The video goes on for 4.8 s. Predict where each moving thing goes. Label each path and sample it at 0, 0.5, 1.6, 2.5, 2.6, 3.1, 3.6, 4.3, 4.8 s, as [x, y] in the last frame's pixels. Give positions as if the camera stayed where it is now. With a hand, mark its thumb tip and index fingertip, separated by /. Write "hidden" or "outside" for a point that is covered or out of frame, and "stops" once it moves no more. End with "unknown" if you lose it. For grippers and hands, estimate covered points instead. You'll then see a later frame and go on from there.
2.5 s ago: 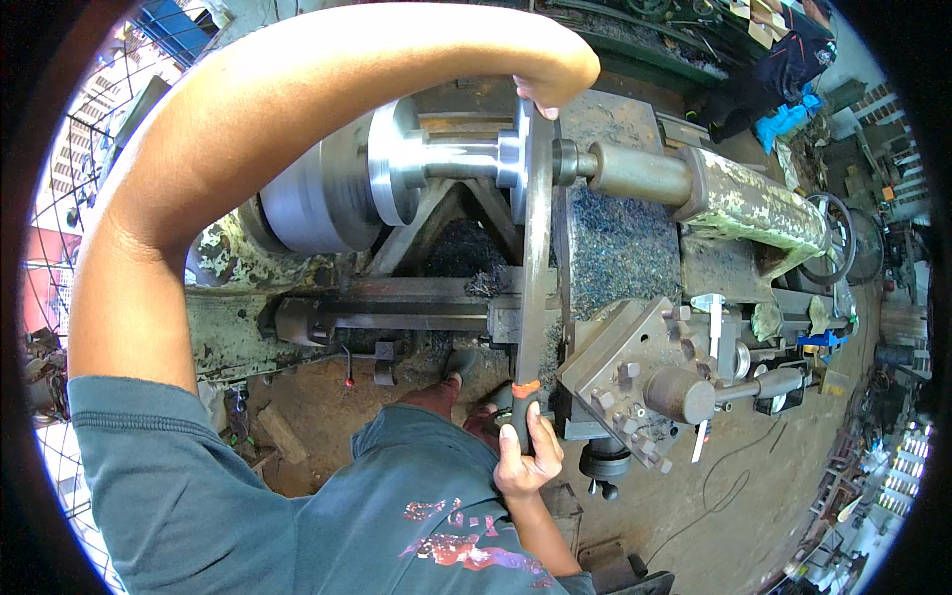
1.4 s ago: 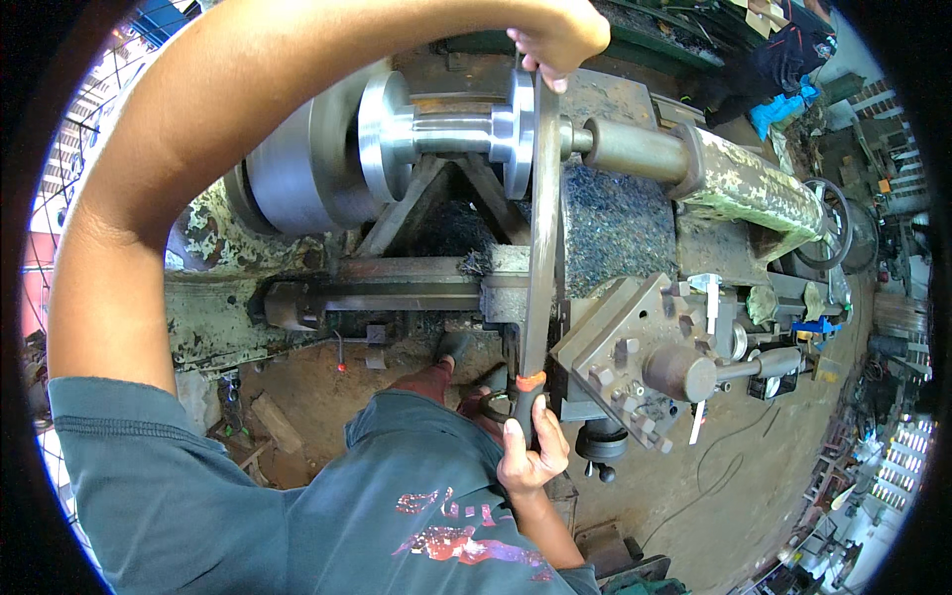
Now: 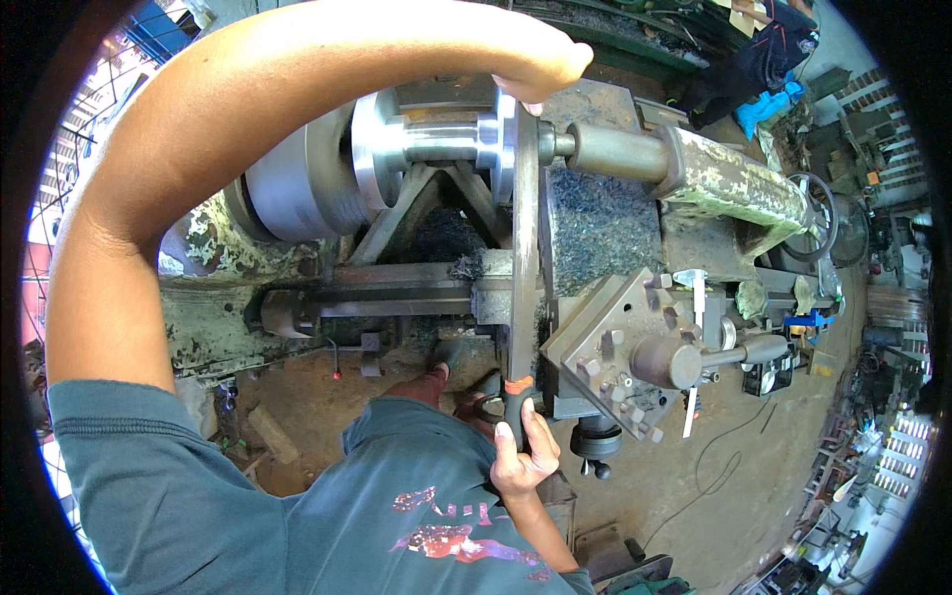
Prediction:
flat metal file with black and orange handle: [525, 260] [518, 235] [817, 267] [835, 219] [839, 228] [832, 260] [799, 221] [757, 246] [776, 239]
left hand: [530, 100]/[557, 58] [523, 74]/[538, 25] [350, 399]/[346, 392] [343, 363]/[344, 361] [338, 364]/[340, 364] [345, 363]/[347, 360] [425, 362]/[423, 360] [420, 389]/[421, 378] [463, 393]/[456, 377]
right hand: [499, 425]/[525, 399] [498, 398]/[522, 369] [792, 348]/[789, 336] [797, 278]/[791, 256] [802, 279]/[792, 259] [775, 280]/[760, 266] [753, 313]/[738, 293] [752, 278]/[733, 281] [729, 269]/[718, 273]

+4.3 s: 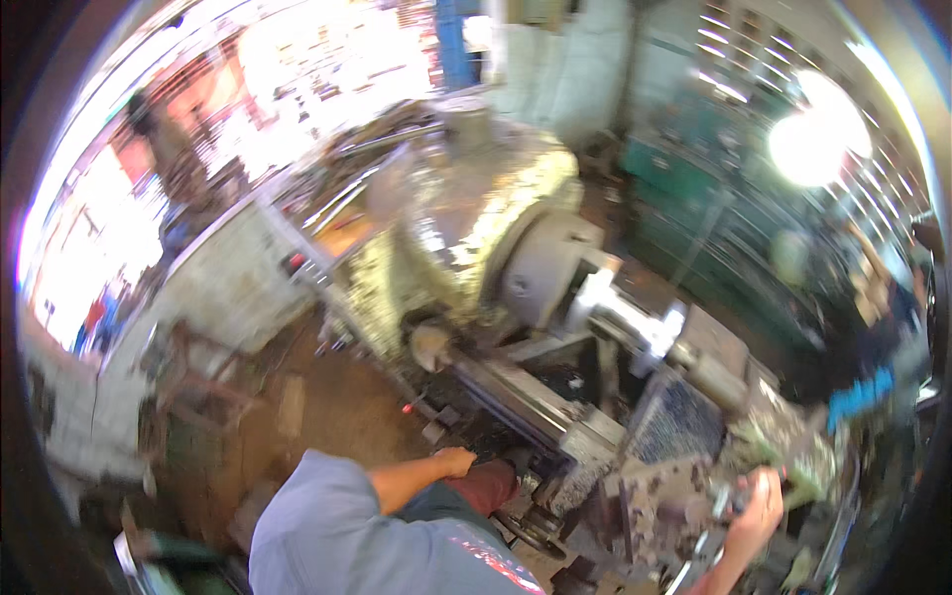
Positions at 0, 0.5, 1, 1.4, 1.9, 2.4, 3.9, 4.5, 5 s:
left hand: [460, 473]/[465, 467] [494, 496]/[496, 484] [509, 506]/[514, 489] [506, 521]/[507, 502] [508, 486]/[502, 476] [638, 365]/[649, 342] [656, 331]/[660, 301] [673, 358]/[690, 325] [663, 363]/[681, 329]
right hand: [762, 478]/[749, 480] [749, 465]/[741, 471] [749, 462]/[741, 479] [731, 465]/[729, 476] [727, 460]/[723, 475] [734, 459]/[730, 472] [731, 455]/[727, 468] [740, 454]/[736, 468] [743, 456]/[736, 472]

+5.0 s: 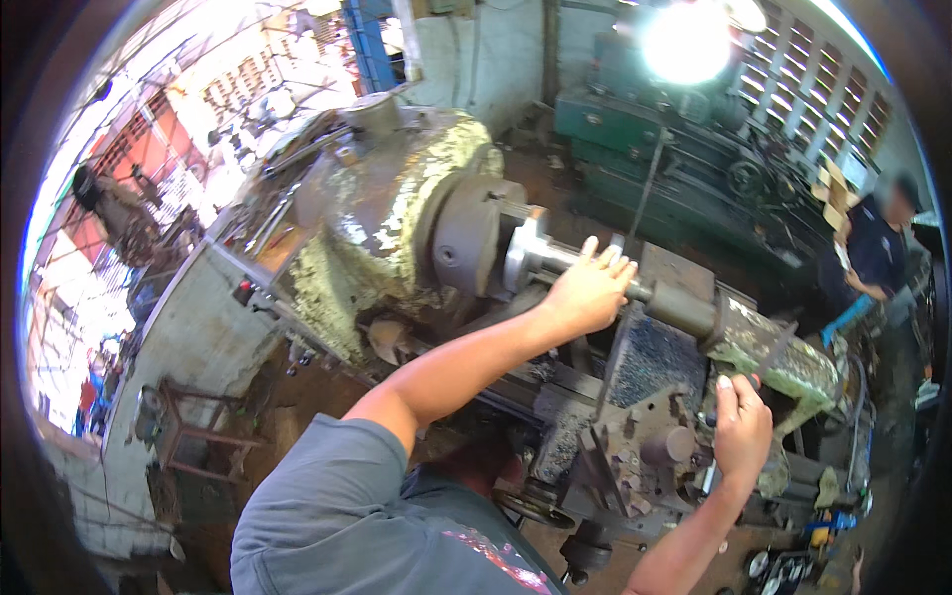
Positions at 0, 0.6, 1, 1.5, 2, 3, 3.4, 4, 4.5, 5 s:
left hand: [619, 304]/[630, 265] [613, 317]/[622, 276] [615, 290]/[618, 272] [599, 266]/[592, 251] [606, 270]/[592, 243] [604, 267]/[599, 247] [605, 281]/[596, 252] [589, 274]/[594, 251] [621, 286]/[622, 250] [627, 291]/[628, 256]
right hand: [725, 379]/[723, 399] [723, 378]/[722, 395] [714, 380]/[714, 397] [714, 380]/[714, 399] [715, 381]/[714, 399] [715, 381]/[714, 400] [713, 387]/[716, 405] [706, 389]/[716, 408] [722, 383]/[720, 402] [727, 385]/[723, 401]

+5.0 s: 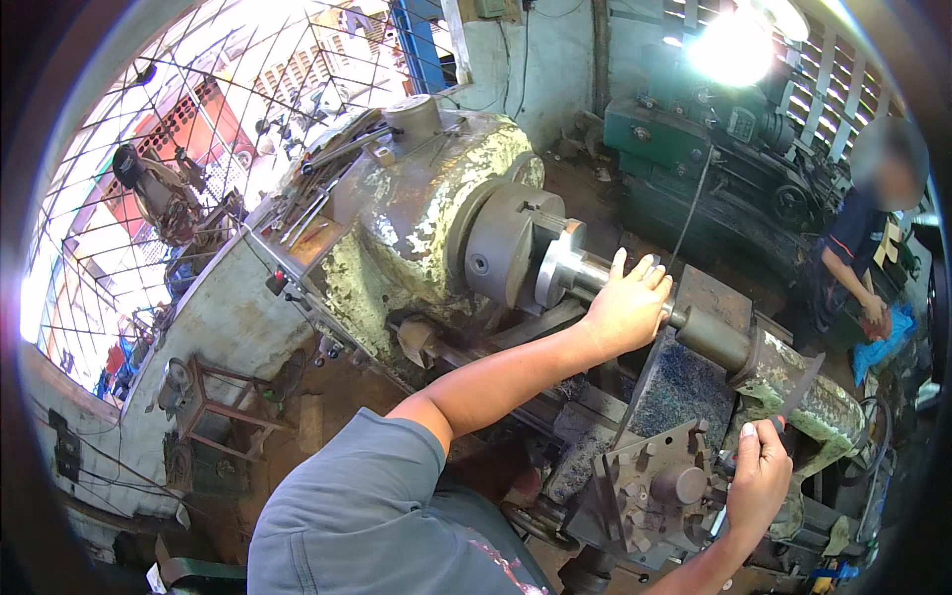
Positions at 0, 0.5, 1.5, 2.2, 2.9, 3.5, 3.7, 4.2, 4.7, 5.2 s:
left hand: [660, 315]/[664, 278] [653, 324]/[660, 286] [654, 341]/[667, 306] [654, 332]/[655, 282] [653, 344]/[663, 292] [650, 341]/[671, 299] [654, 335]/[676, 300] [667, 330]/[678, 285] [667, 351]/[678, 302] [663, 376]/[669, 338]
right hand: [750, 425]/[744, 442] [755, 420]/[750, 447] [755, 420]/[751, 446] [755, 420]/[752, 447] [755, 420]/[756, 447] [749, 420]/[753, 435] [745, 419]/[750, 425] [742, 419]/[751, 423] [752, 421]/[760, 446] [734, 422]/[741, 438]

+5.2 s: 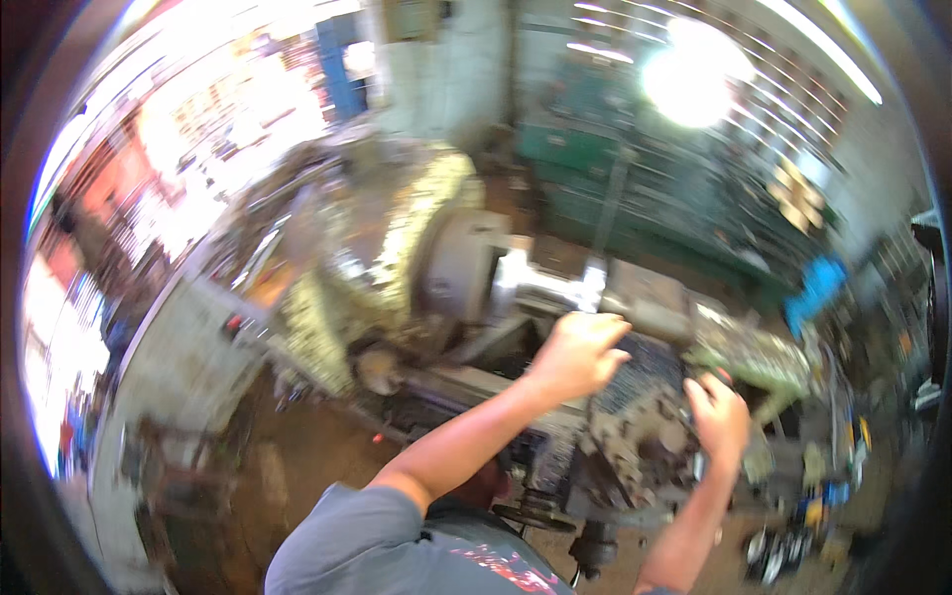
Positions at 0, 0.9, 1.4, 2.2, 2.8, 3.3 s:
left hand: [622, 358]/[621, 327] [647, 442]/[651, 426] [666, 453]/[678, 416] [682, 454]/[677, 424] [684, 450]/[678, 421] [686, 449]/[683, 417]

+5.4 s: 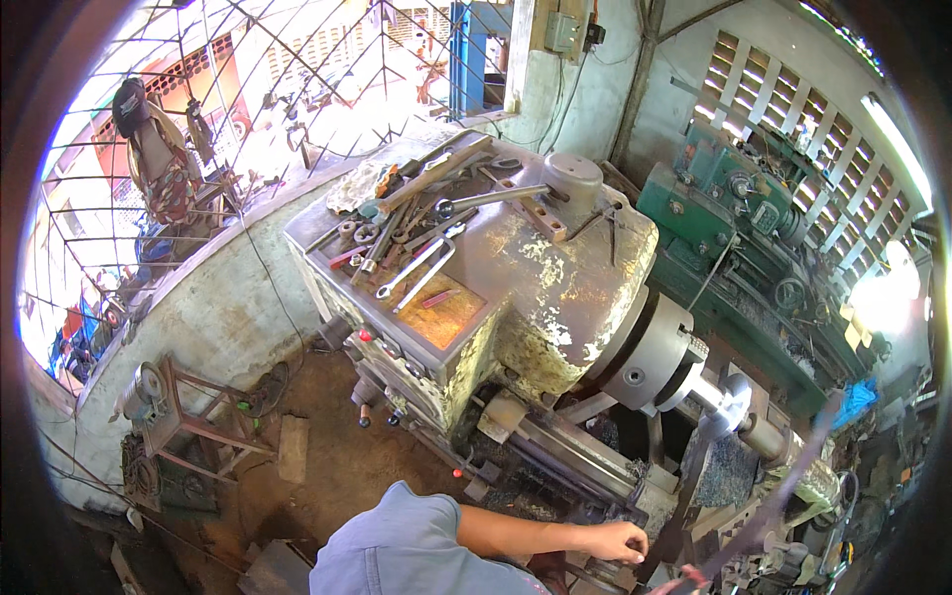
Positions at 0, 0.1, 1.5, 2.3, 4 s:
flat metal file with black and orange handle: [762, 521] [749, 511] [636, 506] [646, 483] [701, 559]
left hand: [641, 561]/[641, 557] [629, 561]/[629, 558] [558, 573]/[562, 564] [551, 564]/[558, 563] [535, 591]/[542, 578]
right hand: outside/[708, 558] outside/[680, 568] [560, 578]/[592, 549] [641, 530]/[608, 509] [563, 554]/[574, 560]

